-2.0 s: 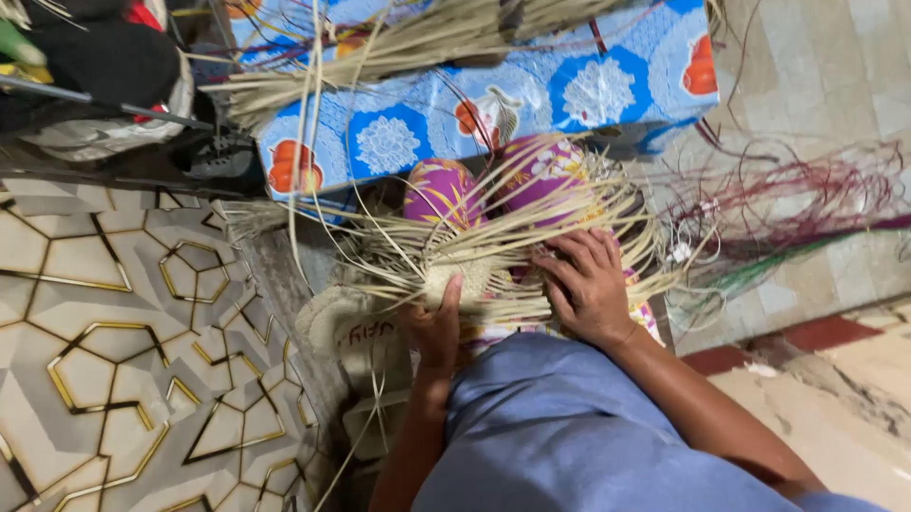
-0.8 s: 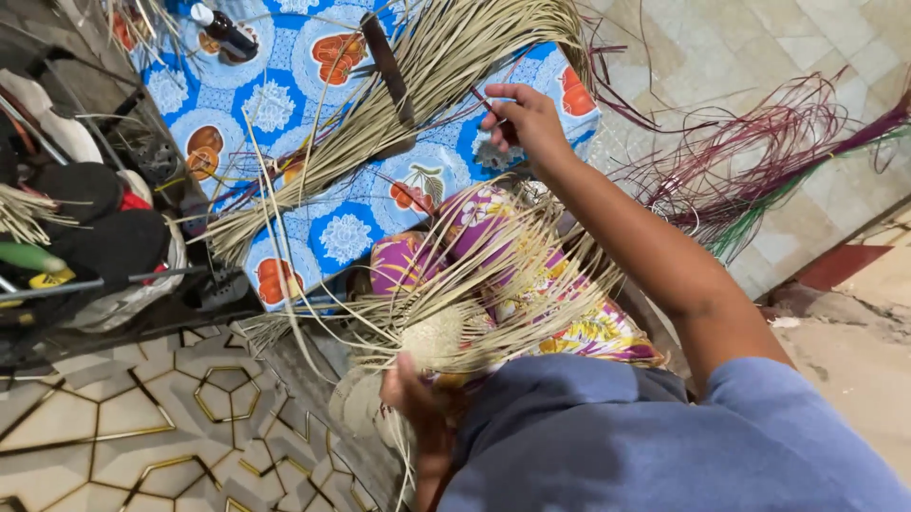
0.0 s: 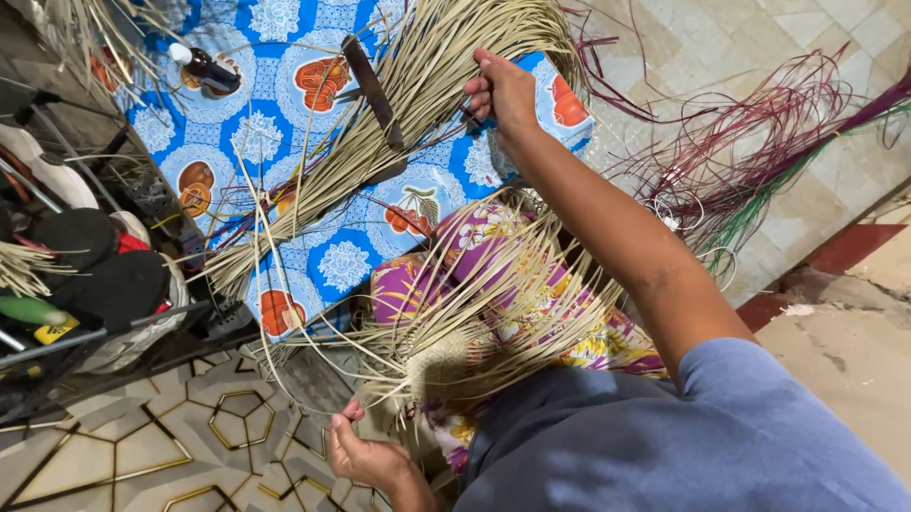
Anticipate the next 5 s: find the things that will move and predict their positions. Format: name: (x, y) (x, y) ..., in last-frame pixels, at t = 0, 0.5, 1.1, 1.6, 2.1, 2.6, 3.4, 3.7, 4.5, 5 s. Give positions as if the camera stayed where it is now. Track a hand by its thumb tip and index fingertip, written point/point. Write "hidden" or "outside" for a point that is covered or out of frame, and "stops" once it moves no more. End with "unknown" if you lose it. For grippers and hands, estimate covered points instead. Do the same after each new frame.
single pale straw strip: hidden hidden hidden hidden hidden hidden hidden hidden (290, 326) (324, 293)
left hand: (334, 417)/(358, 410) (349, 408)/(364, 400) (359, 405)/(373, 399) (359, 408)/(373, 403) (362, 405)/(378, 399) (362, 409)/(378, 402) (342, 436)/(360, 418) (366, 429)/(374, 418) (394, 401)/(393, 392) (435, 390)/(429, 389)
right hand: (485, 65)/(476, 53) (462, 46)/(464, 55) (472, 58)/(474, 61) (489, 60)/(482, 53) (474, 46)/(469, 59) (471, 45)/(468, 61) outside/(629, 1) outside (402, 120)/(396, 118) unknown

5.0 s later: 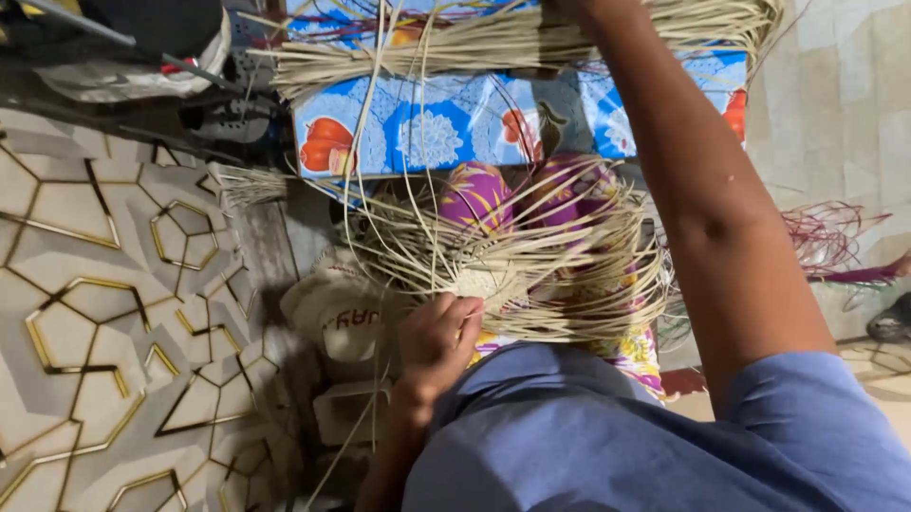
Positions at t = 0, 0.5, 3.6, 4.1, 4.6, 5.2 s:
dark flat wooden scraping stick: (549, 26) hidden hidden hidden (693, 237) (682, 196)
single pale straw strip: (424, 156) (423, 225) hidden hidden (614, 293) (606, 263)
left hand: (482, 309)/(479, 306) (499, 321)/(485, 323) unknown

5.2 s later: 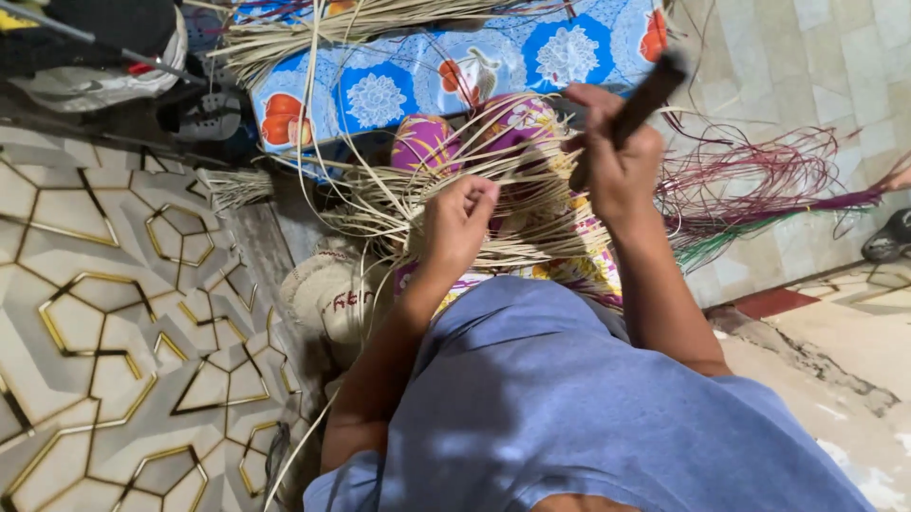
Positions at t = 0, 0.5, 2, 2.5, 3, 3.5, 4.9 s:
dark flat wooden scraping stick: (629, 117) (548, 160) (513, 180) (504, 162) (637, 35) (678, 74) (508, 136)
single pale straw strip: (534, 161) (502, 206) (474, 213) (487, 206) (550, 194) (521, 193) (485, 188)
left hand: (494, 195)/(496, 193) (468, 222)/(477, 215) (465, 229)/(467, 230) (489, 232)/(491, 231) (491, 283)/(497, 298) (444, 248)/(458, 262) (495, 202)/(483, 186)
right hand: (595, 112)/(567, 92) (522, 168)/(551, 194) (473, 202)/(487, 202) (487, 184)/(505, 192) (616, 14)/(623, 47) (659, 63)/(634, 77) (480, 152)/(514, 174)

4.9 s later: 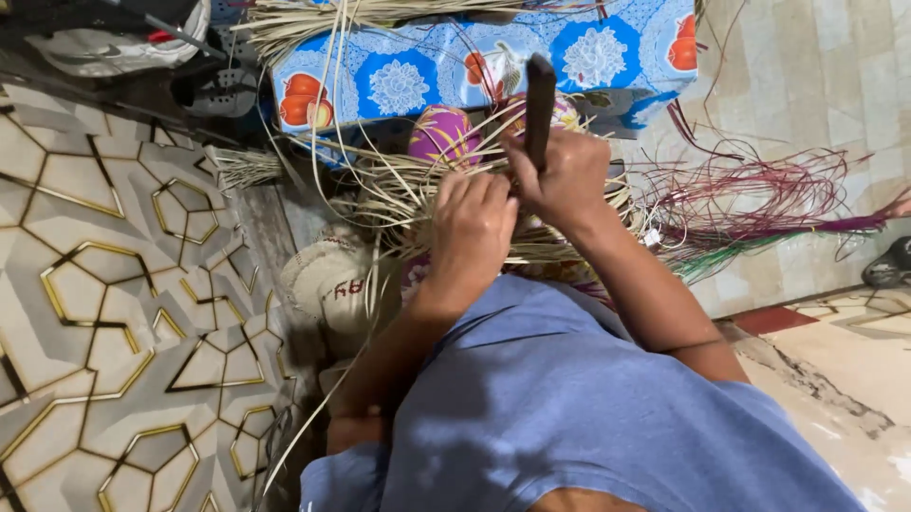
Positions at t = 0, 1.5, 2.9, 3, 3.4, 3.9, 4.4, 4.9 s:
dark flat wooden scraping stick: (537, 131) (762, 37) (845, 103) (799, 119) (573, 191) (602, 115) (608, 97) (581, 146)
single pale straw strip: (510, 182) (545, 215) (532, 201) (507, 199) (507, 201) (544, 215) (440, 206) (543, 221)
left hand: (520, 197)/(509, 180) (498, 264)/(506, 285) (469, 225)/(474, 239) (455, 216)/(460, 234) (503, 227)/(506, 222) (525, 253)/(526, 263) (397, 215)/(390, 202) (531, 230)/(522, 249)
right hand: (508, 145)/(539, 170) (726, 21)/(688, 51) outside/(863, 106) unknown

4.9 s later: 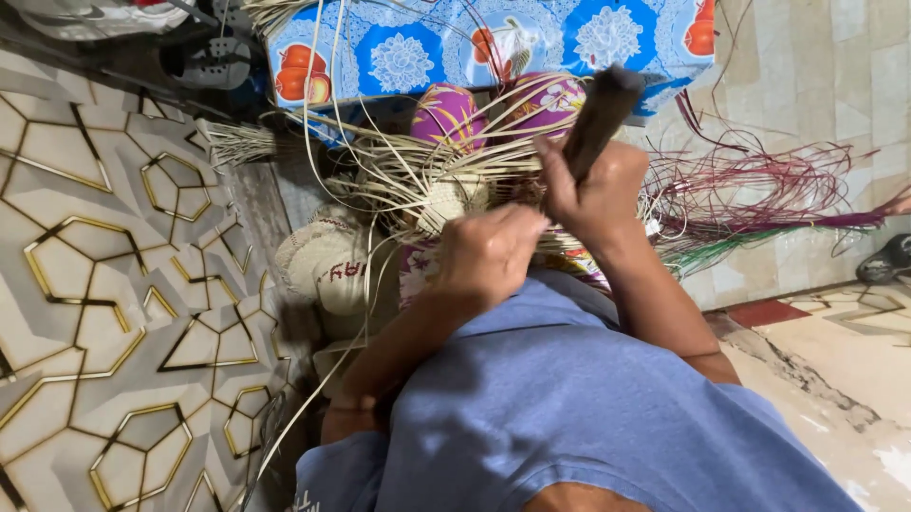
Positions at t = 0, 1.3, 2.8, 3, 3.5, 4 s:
dark flat wooden scraping stick: (591, 135) (683, 217) (649, 88) (550, 130) (616, 83) (722, 91)
single pale straw strip: (548, 213) (565, 227) (441, 178) (494, 171) (558, 199) (461, 238)
left hand: (536, 222)/(526, 242) (542, 257)/(542, 281) (370, 228)/(355, 208) (451, 195)/(446, 166) (543, 239)/(534, 249) (161, 393)/(207, 411)
right hand: (540, 139)/(558, 181) (622, 192)/(598, 190) (602, 81)/(607, 130) (515, 152)/(545, 177) (573, 96)/(582, 136) (701, 67)/(680, 102)

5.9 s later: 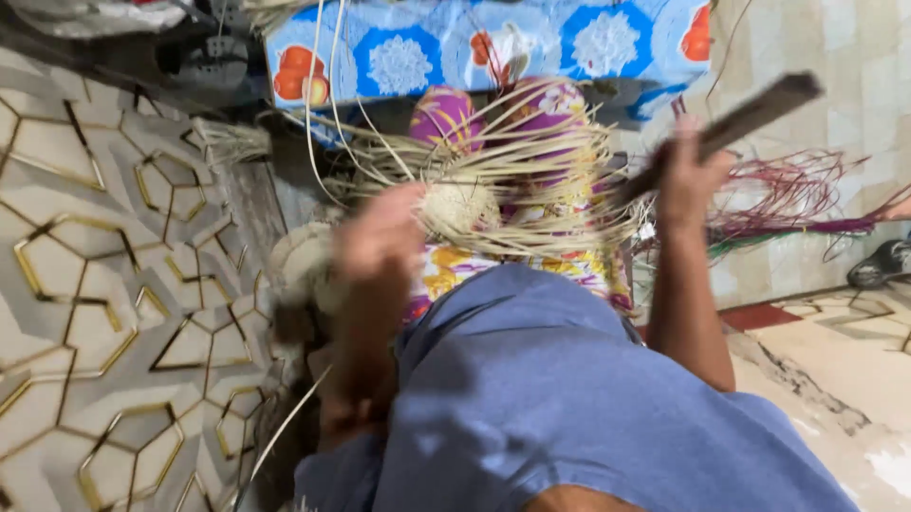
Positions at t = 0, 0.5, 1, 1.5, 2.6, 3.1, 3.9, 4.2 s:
dark flat wooden scraping stick: (712, 138) (584, 163) (677, 78) (601, 77) (565, 44) stops
single pale straw strip: (491, 178) (536, 216) (532, 271) (318, 283) (461, 210) (463, 208) (469, 211) (484, 208)
left hand: (409, 226)/(432, 218) (528, 228)/(523, 234) (422, 430)/(400, 418) (130, 361)/(101, 330) (460, 206)/(475, 204) (325, 159)/(330, 159) (284, 173)/(292, 177) (280, 178)/(283, 175)
right hand: (687, 125)/(680, 147) (534, 165)/(541, 198) (647, 60)/(621, 106) (594, 63)/(617, 90) (471, 222)/(479, 241) (593, 236)/(608, 256) (731, 232)/(725, 245) (711, 209)/(700, 214)

